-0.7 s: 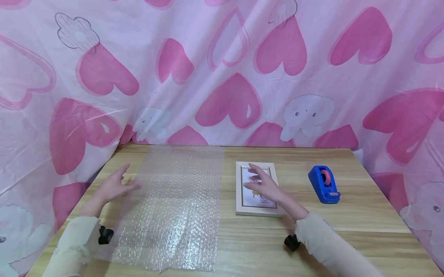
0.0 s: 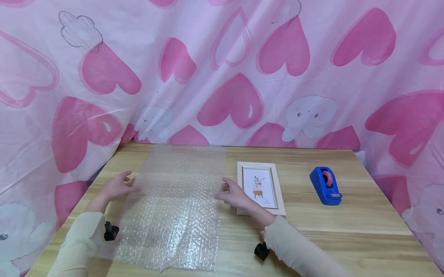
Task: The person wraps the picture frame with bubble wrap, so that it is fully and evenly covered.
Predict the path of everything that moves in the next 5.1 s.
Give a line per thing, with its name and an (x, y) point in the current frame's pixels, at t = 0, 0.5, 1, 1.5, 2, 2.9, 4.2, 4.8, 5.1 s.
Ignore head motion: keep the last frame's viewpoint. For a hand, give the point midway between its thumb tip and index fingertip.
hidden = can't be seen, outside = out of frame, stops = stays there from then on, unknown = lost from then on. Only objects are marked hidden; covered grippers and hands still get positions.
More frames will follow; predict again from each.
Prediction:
left hand: (135, 182) (136, 188) (137, 191) (139, 185) (140, 184) (141, 172) (147, 166) (140, 187) (140, 186)
right hand: (219, 187) (219, 186) (220, 185) (221, 186) (222, 188) (227, 185) (221, 203) stops

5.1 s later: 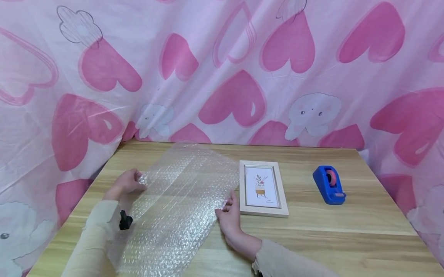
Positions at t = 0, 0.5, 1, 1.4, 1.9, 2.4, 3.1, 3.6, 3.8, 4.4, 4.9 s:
light wooden picture frame: (262, 187) (262, 187) (262, 187) (262, 187) (262, 187) (262, 187) (262, 187) (263, 187) (263, 187) (267, 185) (272, 179)
left hand: (141, 185) (146, 173) (159, 178) (161, 180) (192, 175) (231, 190) (247, 204) (251, 200) (251, 200) (253, 198) (259, 192)
right hand: (224, 203) (224, 205) (221, 204) (224, 204) (239, 192) (275, 174) (280, 182) (280, 186) (282, 186) (289, 186) (295, 182)

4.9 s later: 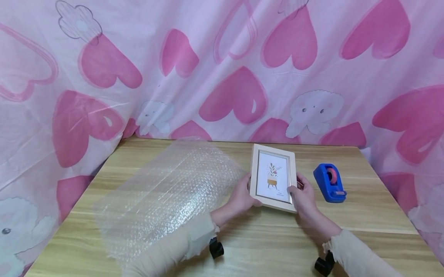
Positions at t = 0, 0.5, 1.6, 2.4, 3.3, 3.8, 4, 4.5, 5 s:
light wooden picture frame: (273, 177) (256, 168) (195, 174) (175, 181) (168, 192) (168, 193) (168, 193) (168, 193) (174, 191)
left hand: (259, 190) (238, 181) (173, 187) (153, 194) (145, 205) (144, 206) (145, 206) (145, 205) (151, 203)
right hand: (295, 181) (277, 170) (218, 179) (195, 186) (188, 198) (187, 199) (187, 200) (188, 200) (193, 198)

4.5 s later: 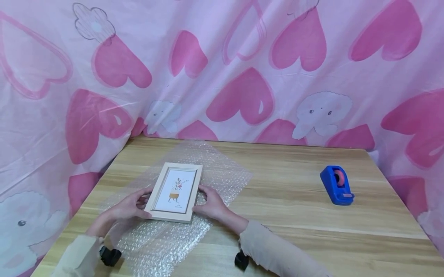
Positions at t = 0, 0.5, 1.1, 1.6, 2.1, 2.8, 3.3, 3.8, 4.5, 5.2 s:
left hand: (153, 203) (159, 201) (158, 200) (158, 200) (158, 200) (158, 200) (159, 200) (157, 198) (155, 186) (160, 196)
right hand: (195, 199) (200, 197) (201, 196) (187, 211) (170, 269) (172, 269) (166, 252) (178, 206) (183, 198) (188, 193)

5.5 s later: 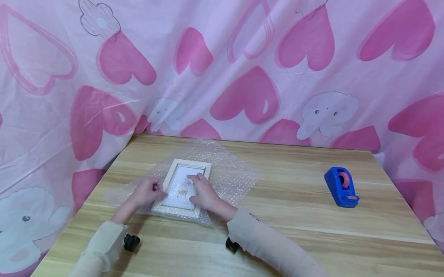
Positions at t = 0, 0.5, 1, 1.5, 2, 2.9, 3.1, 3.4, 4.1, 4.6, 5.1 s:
clear bubble wrap sheet: (184, 189) (184, 188) (184, 188) (184, 188) (185, 188) (185, 188) (184, 188) (184, 188) (186, 187) (193, 185) (194, 185)
left hand: (162, 195) (163, 194) (170, 193) (169, 192) (152, 189) unknown
right hand: (189, 189) (182, 202) (184, 200) stops

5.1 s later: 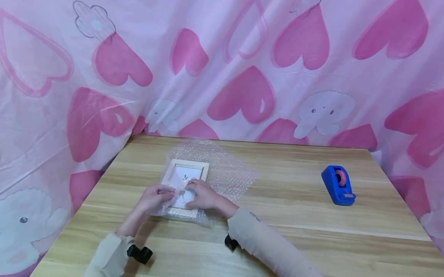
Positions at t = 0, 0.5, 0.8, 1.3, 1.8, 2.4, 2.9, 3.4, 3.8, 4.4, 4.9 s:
left hand: (173, 194) (176, 197) (177, 197) (179, 204) (176, 198) stops
right hand: (184, 199) (185, 196) (185, 196) (183, 195) (184, 197) (184, 197) (186, 194) (206, 156) (214, 152) (215, 144) (203, 142)

